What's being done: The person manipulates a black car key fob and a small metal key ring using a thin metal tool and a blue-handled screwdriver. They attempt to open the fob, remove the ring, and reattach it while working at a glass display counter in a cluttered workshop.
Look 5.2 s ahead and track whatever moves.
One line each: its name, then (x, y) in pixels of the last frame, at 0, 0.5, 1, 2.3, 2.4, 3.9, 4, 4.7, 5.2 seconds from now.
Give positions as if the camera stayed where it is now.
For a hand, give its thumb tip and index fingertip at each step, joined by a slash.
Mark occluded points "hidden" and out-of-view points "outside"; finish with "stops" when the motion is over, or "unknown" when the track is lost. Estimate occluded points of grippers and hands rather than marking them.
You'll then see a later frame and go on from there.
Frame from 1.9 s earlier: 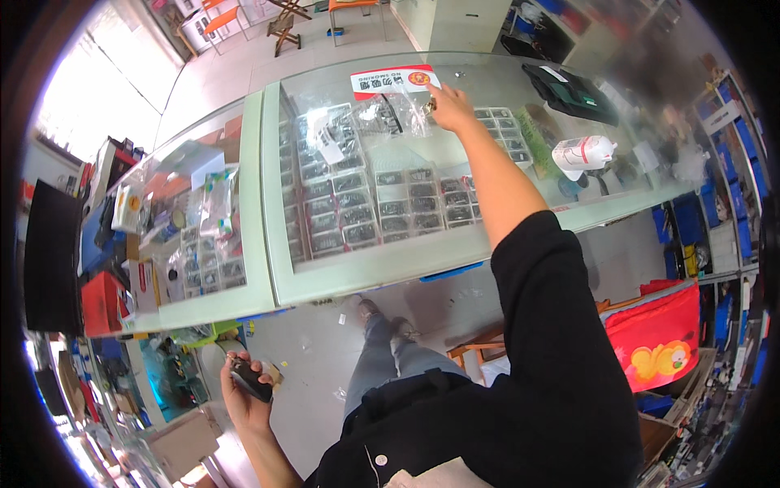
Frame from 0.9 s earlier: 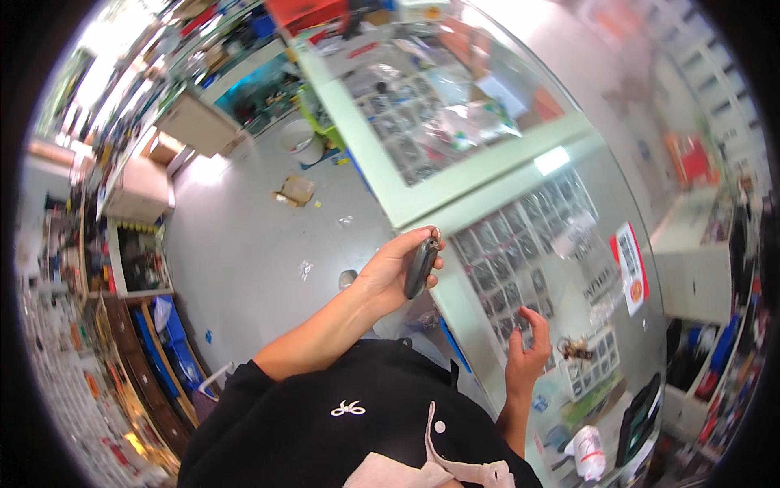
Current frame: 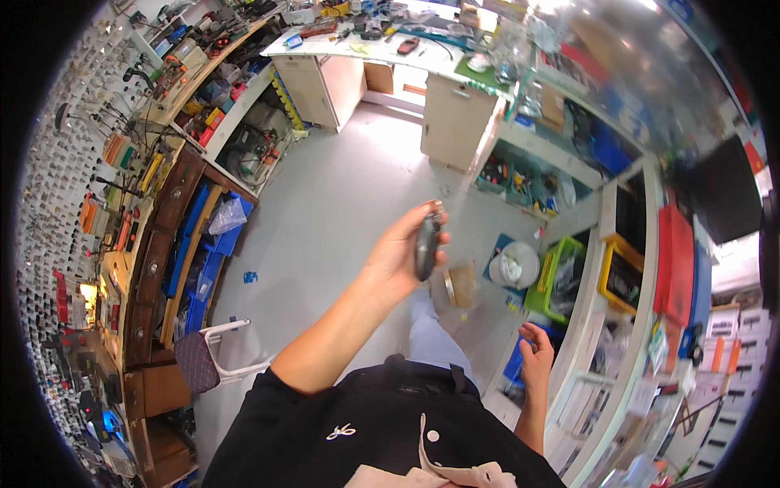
black car key fob: (427, 246) (271, 199) (269, 62) (298, 40) stops
bunch of keys with flip key and orange charm: hidden (342, 35) (342, 35) (342, 35) (342, 35) (349, 8) (349, 7) (342, 37) (337, 28)
small metal D-shaped key ring: (436, 209) (261, 185) (263, 54) (297, 39) (297, 40) (301, 37) (302, 36) (304, 39) (302, 42)
left hand: (421, 206)/(430, 208) (258, 184)/(262, 179) (262, 55)/(265, 54) (293, 40)/(296, 39) (293, 41)/(296, 40) (296, 37)/(300, 36) (297, 36)/(301, 35) (299, 40)/(303, 39) (298, 42)/(301, 42)
right hand: (523, 342)/(525, 325) (424, 95)/(422, 90) (427, 61)/(431, 64) (356, 31)/(355, 29) (357, 32)/(357, 30) (367, 3)/(361, 4) (367, 3)/(360, 3) (351, 32)/(350, 37) (345, 2)/(346, 1)

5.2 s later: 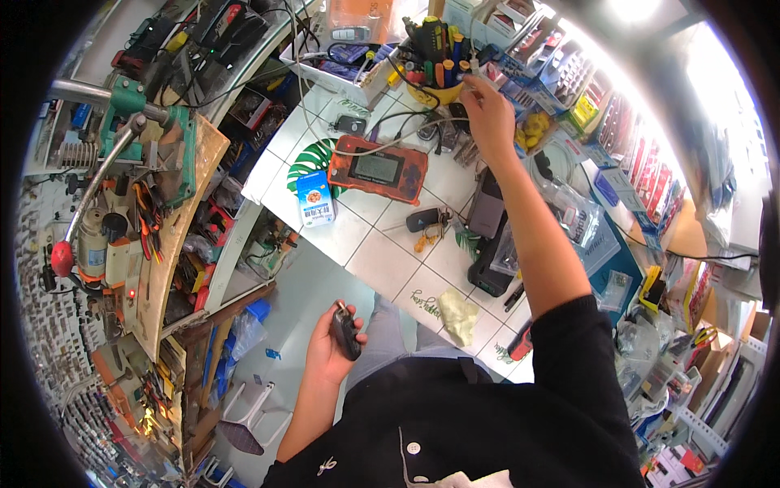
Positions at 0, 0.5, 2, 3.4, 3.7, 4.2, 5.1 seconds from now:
black car key fob: (346, 334) (339, 330) outside outside outside stops
blue screwdriver with orange cap: (464, 70) (532, 70) (260, 466) outside outside outside outside
small metal D-shaped key ring: (341, 307) (334, 304) outside outside outside stops
left hand: (332, 308)/(338, 305) (325, 304)/(332, 301) outside outside outside stops
right hand: (465, 96)/(468, 84) (575, 75)/(561, 68) (242, 471)/(239, 457) outside outside outside outside

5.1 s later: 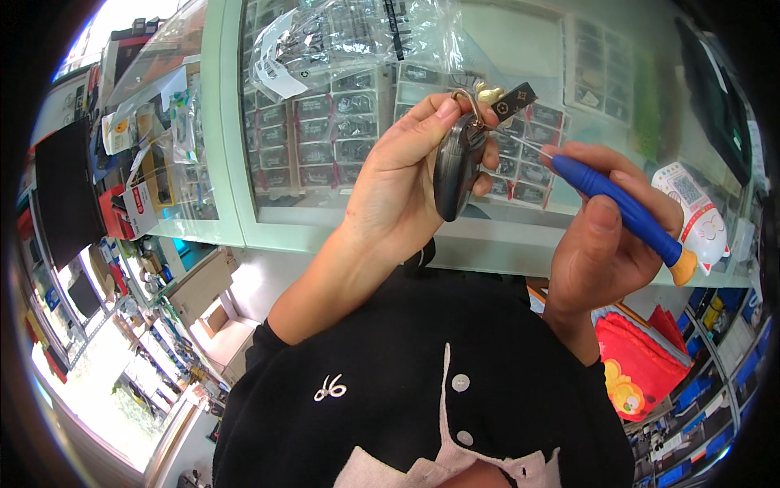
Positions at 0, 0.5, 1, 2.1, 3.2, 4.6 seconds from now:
black car key fob: (457, 168) (455, 165) (443, 155) (423, 156) (434, 159) (464, 169)
blue screwdriver with orange cap: (612, 201) (610, 201) (598, 183) (584, 180) (605, 168) (612, 183)
small metal D-shaped key ring: (466, 105) (465, 105) (452, 100) (424, 98) (439, 104) (466, 121)
left hand: (439, 98)/(470, 105) (440, 100)/(468, 104) (430, 95)/(450, 105) (400, 92)/(423, 102) (417, 94)/(433, 109) (449, 115)/(460, 122)
right hand: (600, 207)/(626, 170) (600, 206)/(620, 169) (589, 192)/(593, 148) (572, 167)/(566, 139) (583, 179)/(604, 121) (601, 169)/(600, 152)

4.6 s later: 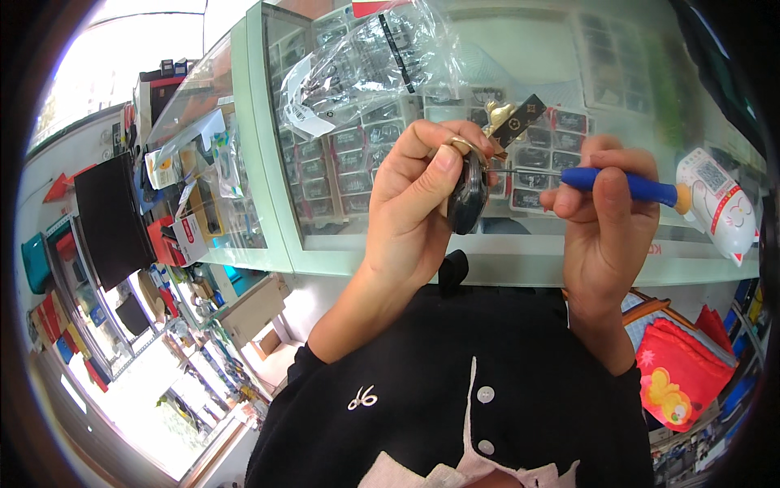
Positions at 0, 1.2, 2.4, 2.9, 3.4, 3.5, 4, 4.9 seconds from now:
black car key fob: (467, 193) (468, 190) (494, 199) stops
blue screwdriver with orange cap: (613, 184) (621, 185) (641, 179) (632, 174) (636, 180) (636, 179) (636, 175) (640, 198)
small metal D-shaped key ring: (463, 148) (465, 145) (496, 144) stops
left hand: (445, 146)/(460, 150) (449, 144)/(461, 150) (476, 136)/(496, 147) (479, 135)/(507, 145) stops
right hand: (599, 173)/(599, 154) (603, 196)/(618, 120) (648, 202)/(638, 128) (651, 195)/(658, 122) (659, 214)/(664, 135) (660, 211)/(661, 134) (660, 200)/(656, 125) (672, 228)/(675, 128)

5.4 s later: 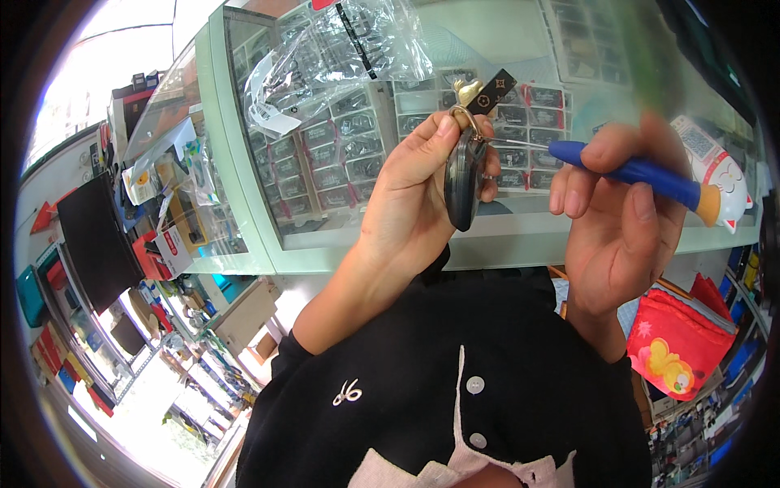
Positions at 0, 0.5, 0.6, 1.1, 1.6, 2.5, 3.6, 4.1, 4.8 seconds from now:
black car key fob: (463, 181) (463, 181) (460, 178) (464, 177) (466, 179) (475, 173) (480, 174) (480, 170) (474, 164)
blue screwdriver with orange cap: (623, 168) (620, 179) (616, 163) (621, 159) (622, 165) (546, 155) (546, 157) (557, 140) (541, 134)
small metal D-shaped key ring: (466, 120) (465, 121) (462, 119) (468, 119) (468, 119) (482, 142) (498, 154) (506, 130) (496, 131)
left hand: (441, 113)/(475, 121) (441, 117)/(469, 122) (441, 115)/(469, 121) (444, 112)/(471, 118) (445, 116)/(473, 119) (474, 146)/(475, 135) (492, 160)/(489, 151) (491, 131)/(490, 127) (485, 133)/(483, 129)
right hand: (649, 195)/(635, 95) (608, 191)/(613, 104) (609, 178)/(622, 97) (627, 173)/(621, 102) (630, 181)/(631, 98) (506, 159)/(507, 151) (512, 163)/(512, 153) (524, 142)/(523, 137) (513, 141)/(515, 135)

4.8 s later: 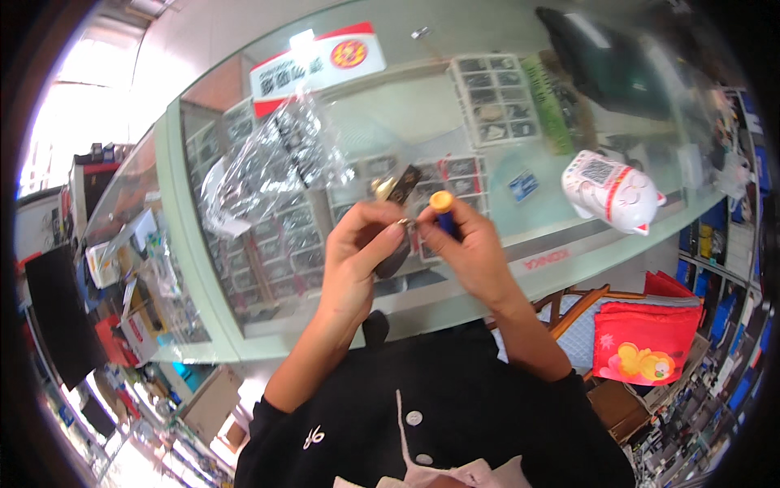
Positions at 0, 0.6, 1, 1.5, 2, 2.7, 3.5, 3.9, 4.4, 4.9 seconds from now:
black car key fob: (392, 253) (384, 247) (386, 253) (386, 263) (368, 266) (347, 250) (331, 241) stops
blue screwdriver with orange cap: (445, 216) (427, 208) (429, 211) (435, 227) (444, 227) (420, 232) (429, 240) (407, 276) (350, 322) (344, 299)
small metal D-shaped key ring: (406, 223) (392, 216) (400, 221) (398, 234) (369, 232) (337, 223) (309, 247) (337, 276) (295, 301) (305, 278)
tiny metal screw pin: hidden hidden hidden (411, 238) (416, 235) (395, 242) (402, 252) (373, 278) (315, 311) (311, 289)
left hand: (397, 227)/(396, 223) (380, 220)/(379, 214) (390, 230)/(392, 223) (392, 239)/(392, 236) (361, 233)/(366, 231) (335, 226)/(333, 224) (305, 257)/(309, 248) (321, 277)/(333, 273) (280, 296)/(296, 297) (282, 276)/(309, 270)
right hand: (422, 227)/(424, 221) (408, 219)/(406, 216) (416, 221)/(407, 222) (415, 237)/(414, 231) (422, 235)/(420, 230) (402, 238)/(403, 240) (409, 244)/(409, 241) (381, 278)/(385, 269) (323, 317)/(330, 309) (315, 292)/(324, 283)

